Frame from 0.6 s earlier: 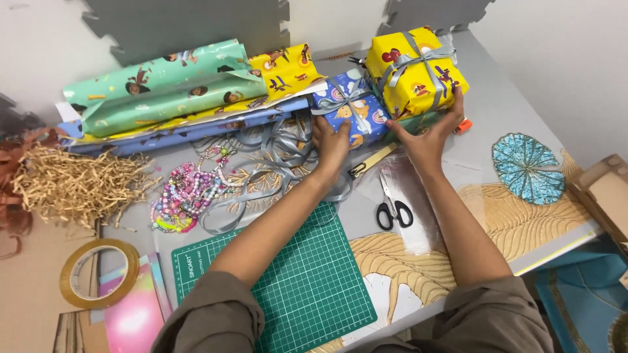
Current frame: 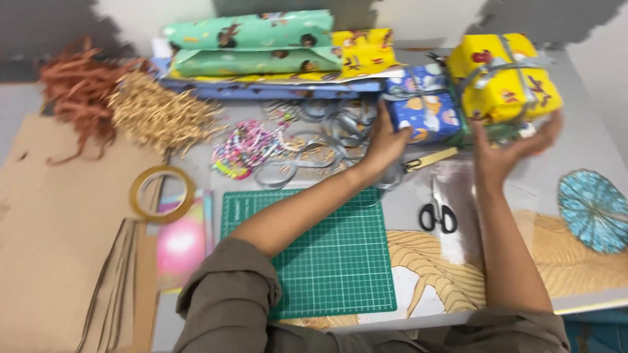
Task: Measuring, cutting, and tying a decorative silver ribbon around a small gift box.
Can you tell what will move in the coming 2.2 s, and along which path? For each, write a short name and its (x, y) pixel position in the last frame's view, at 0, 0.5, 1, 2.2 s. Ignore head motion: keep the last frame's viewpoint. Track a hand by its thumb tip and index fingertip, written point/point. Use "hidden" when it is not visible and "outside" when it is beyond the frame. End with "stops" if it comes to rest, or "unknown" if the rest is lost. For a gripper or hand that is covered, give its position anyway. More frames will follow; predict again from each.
roll of clear yellowish tape: (162, 193) (162, 193) (160, 193) (127, 167)
left hand: (410, 128)/(382, 97) (220, 183)/(218, 160) (170, 207)/(162, 190) (141, 186)/(130, 189)
right hand: (475, 121)/(562, 116) (476, 219)/(496, 192) outside (252, 309)/(271, 299)

